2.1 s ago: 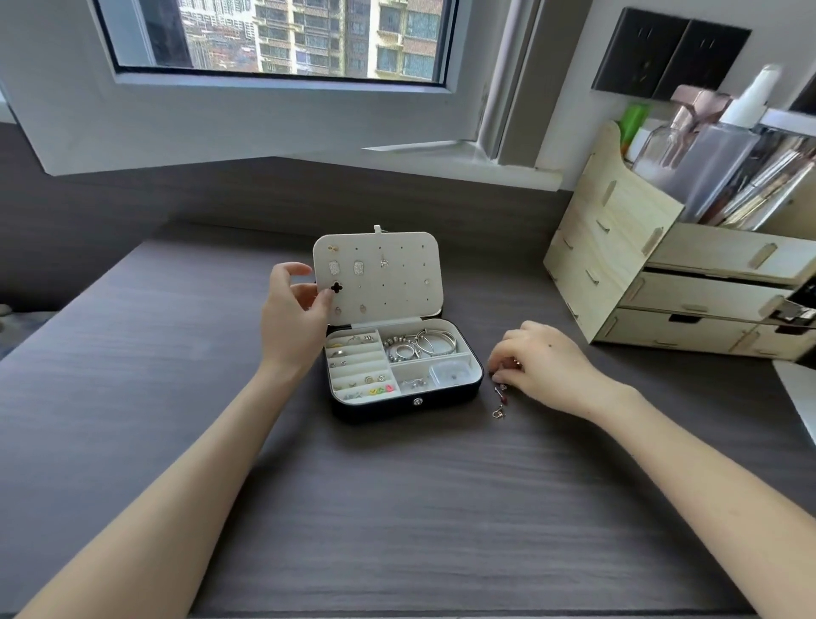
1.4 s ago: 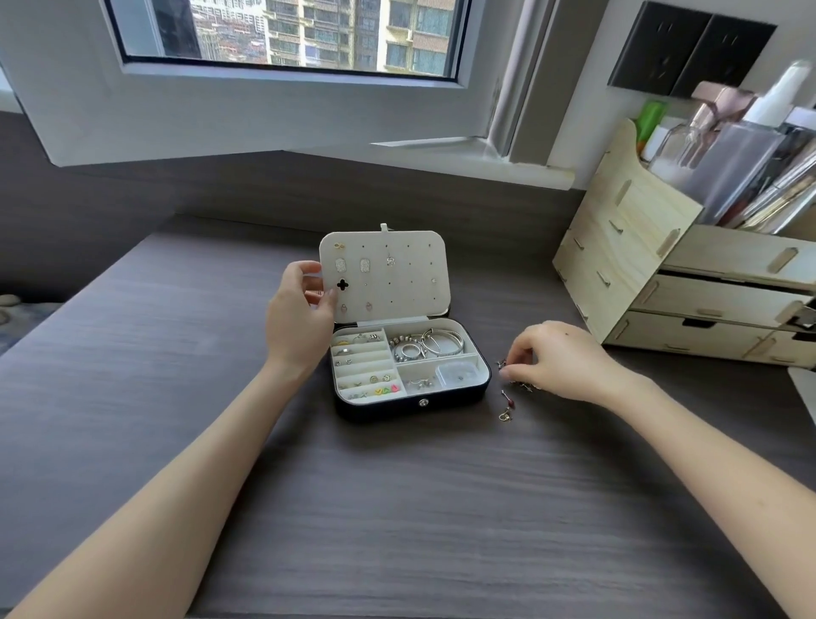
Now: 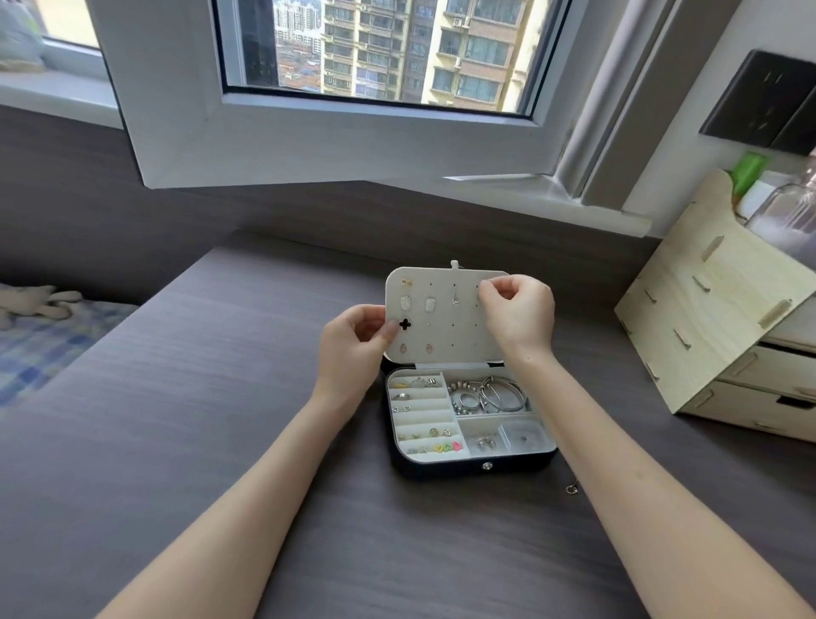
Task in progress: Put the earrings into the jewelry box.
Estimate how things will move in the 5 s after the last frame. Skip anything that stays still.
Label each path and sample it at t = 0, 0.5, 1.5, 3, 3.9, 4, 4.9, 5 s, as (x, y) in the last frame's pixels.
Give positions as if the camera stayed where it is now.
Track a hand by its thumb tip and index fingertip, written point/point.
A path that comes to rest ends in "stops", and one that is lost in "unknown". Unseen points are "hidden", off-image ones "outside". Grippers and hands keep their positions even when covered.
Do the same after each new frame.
small silver stud earring: hidden hidden (556, 427) (462, 266) (456, 278) hidden hidden hidden
left hand: (395, 322)/(398, 314) (395, 323)/(399, 314) (400, 284)/(394, 261) (457, 252)/(454, 278) (441, 258)/(448, 274) (431, 264)/(443, 271) (396, 287)/(418, 285) (398, 286)/(417, 286)
right hand: (489, 286)/(480, 291) (465, 285)/(496, 298) (548, 378)/(551, 399) (463, 262)/(488, 267) (457, 284)/(461, 288) (446, 310)/(444, 310) (444, 376)/(432, 402) (445, 382)/(432, 400)

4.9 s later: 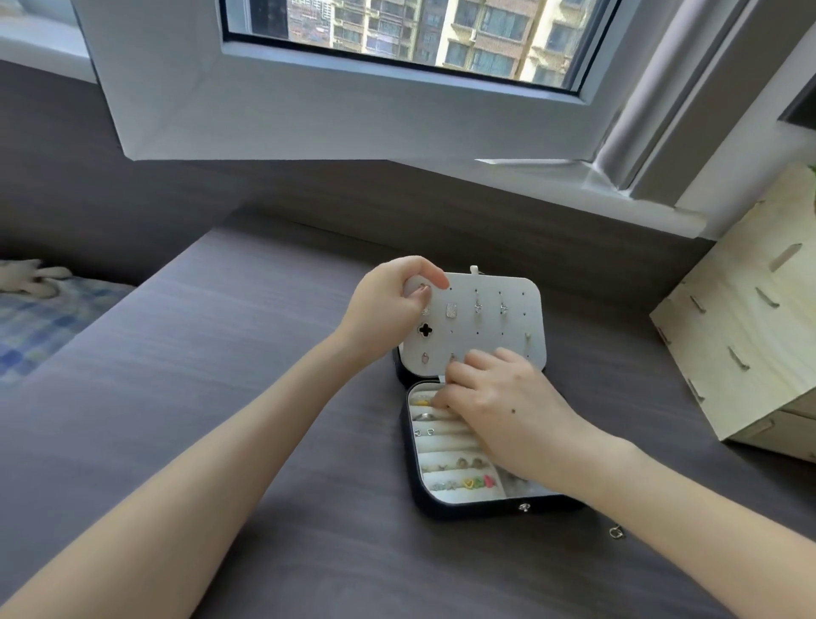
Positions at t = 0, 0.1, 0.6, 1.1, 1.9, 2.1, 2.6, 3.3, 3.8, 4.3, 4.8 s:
small silver stud earring: hidden hidden hidden (489, 299) (506, 295) (505, 286) (492, 278) (492, 277) stops
left hand: (419, 286)/(446, 286) (422, 285)/(445, 287) (418, 290)/(443, 296) (487, 293)/(490, 295) (512, 299)/(513, 296) (500, 288)/(505, 301) (486, 276)/(504, 300) (487, 278)/(503, 306) (491, 266)/(498, 301) (491, 264)/(502, 296) (489, 268)/(502, 292)
right hand: (474, 395)/(457, 420) (475, 402)/(457, 419) (445, 387)/(433, 391) (483, 307)/(471, 315) (499, 307)/(493, 309) (513, 295)/(498, 297) (499, 281)/(493, 271) (504, 283)/(493, 266) (503, 282)/(485, 264) (503, 279)/(479, 263) (503, 278)/(481, 258)

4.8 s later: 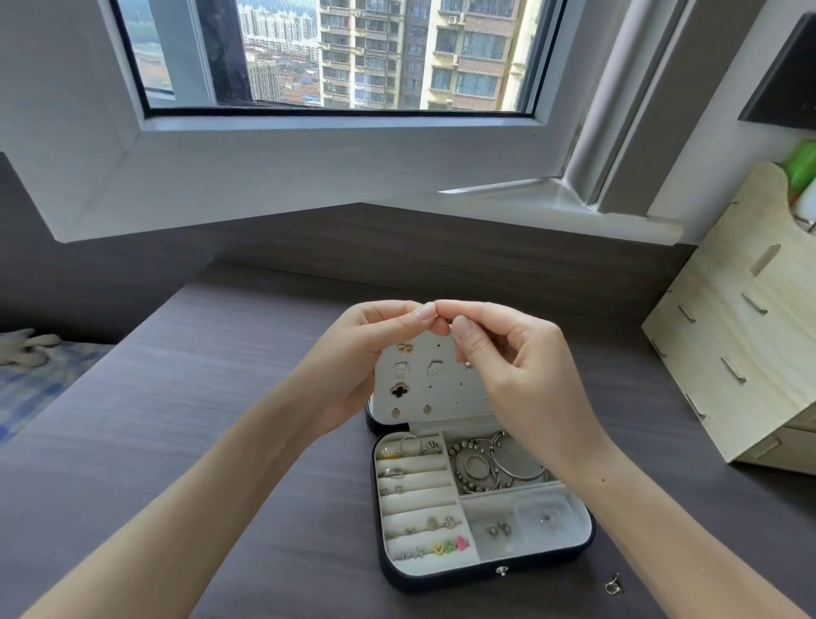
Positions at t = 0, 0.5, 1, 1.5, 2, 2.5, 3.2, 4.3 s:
white perforated earring panel of the jewelry box: (444, 376) (444, 376) (453, 368) (453, 370) (472, 406) (468, 420) (467, 414) (469, 412)
small silver stud earring: (439, 315) (538, 332) (527, 346) (529, 340) (556, 391) (555, 409) stops
left hand: (435, 312)/(451, 337) (438, 314)/(440, 343) (459, 288)/(462, 316) (459, 294)/(464, 319) (515, 360)/(504, 382) (556, 399)/(538, 413) (546, 389)/(539, 406) (556, 393)/(549, 402)
right hand: (452, 321)/(427, 302) (543, 336)/(533, 333) (528, 344)/(537, 337) (529, 333)/(546, 319) (555, 400)/(562, 395) (557, 417)/(565, 412) (554, 411)/(562, 405) (555, 409)/(566, 406)

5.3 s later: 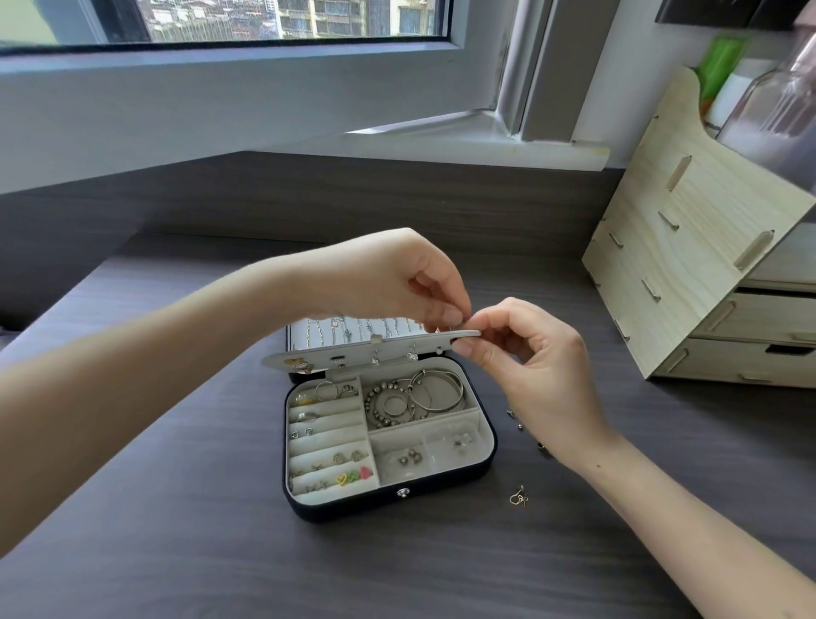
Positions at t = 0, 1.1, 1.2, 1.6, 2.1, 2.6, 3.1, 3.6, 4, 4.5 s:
white perforated earring panel of the jewelry box: (374, 351) (374, 353) (374, 353) (375, 353) (372, 341) (369, 318) (361, 326) stops
dark red stud earring: (511, 413) (511, 413) (511, 413) (511, 413) (511, 413) (511, 413) (513, 383) (429, 255) (429, 271) (430, 264)
left hand: (459, 322)/(472, 320) (446, 323)/(462, 320) (461, 317)/(457, 319) (464, 315)/(458, 323) (451, 289)/(438, 274) (430, 249)/(416, 241) (436, 242)/(425, 235) (432, 255)/(428, 259) (436, 250)/(427, 265) (426, 244)/(422, 260)
right hand: (451, 340)/(456, 336) (452, 339)/(459, 336) (452, 340)/(457, 336) (452, 339)/(458, 335) (436, 282)/(442, 282) (505, 399)/(508, 398) (506, 365)/(511, 373) (434, 242)/(442, 256) (437, 257)/(435, 282) (429, 255)/(429, 279)

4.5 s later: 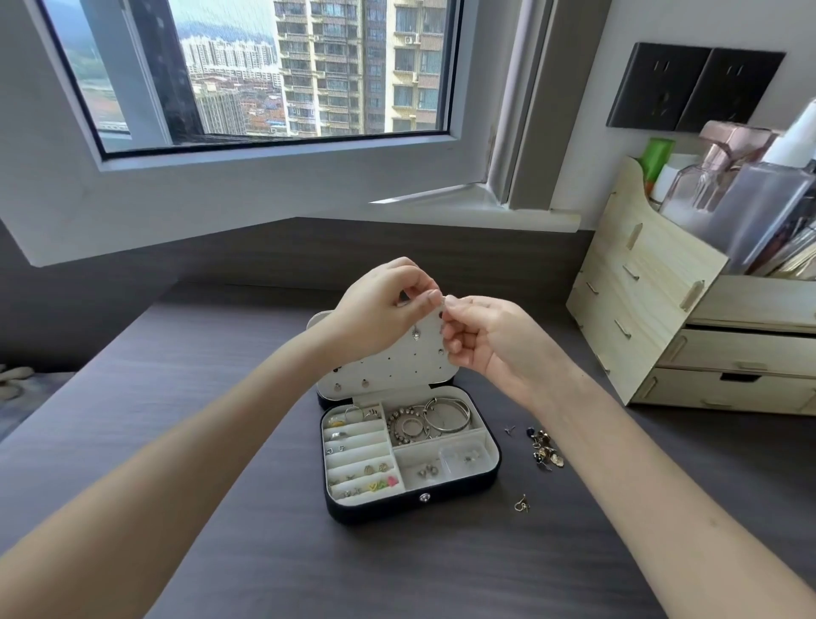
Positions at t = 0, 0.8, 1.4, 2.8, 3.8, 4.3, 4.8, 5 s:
white perforated earring panel of the jewelry box: (389, 357) (389, 357) (389, 357) (390, 348) (402, 393) stops
dark red stud earring: (442, 306) (444, 303) (443, 303) (440, 347) (461, 393) stops
left hand: (439, 290)/(436, 303) (433, 285)/(434, 294) (433, 284)/(434, 295) (427, 268)/(425, 284) (441, 361)/(440, 370) (454, 373)/(449, 382) (455, 374)/(455, 382) (456, 373)/(456, 381)
right hand: (442, 299)/(443, 318) (437, 290)/(437, 316) (440, 295)/(440, 315) (445, 343)/(454, 353) (455, 386)/(470, 385) stops

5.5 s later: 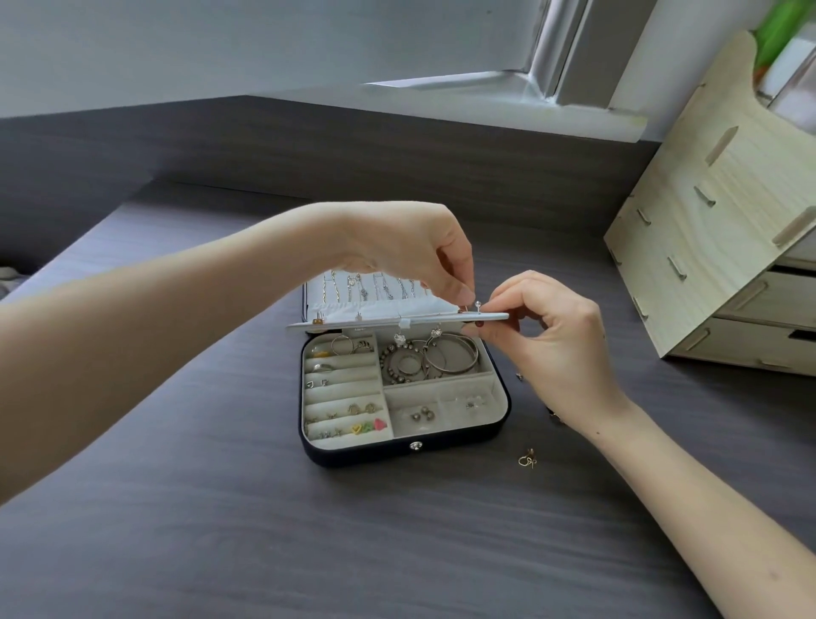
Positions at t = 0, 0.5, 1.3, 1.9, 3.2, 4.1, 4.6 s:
white perforated earring panel of the jewelry box: (402, 322) (401, 321) (399, 315) (396, 315) (393, 313) (385, 268) (380, 271)
dark red stud earring: (468, 324) (467, 323) (466, 319) (466, 317) (466, 316) (440, 249) (440, 249)
tiny metal stud earring: hidden hidden hidden hidden hidden (514, 383) (366, 356)
left hand: (473, 301)/(473, 300) (470, 305)/(474, 310) (469, 292)/(498, 270) (450, 300)/(476, 285) (476, 296)/(464, 312) (378, 217)/(379, 191) (319, 237)/(336, 211)
right hand: (466, 320)/(480, 319) (466, 319)/(479, 318) (465, 318)/(483, 316) (465, 316)/(480, 315) (467, 315)/(484, 314) (505, 368)/(516, 370) (359, 361)/(367, 380)

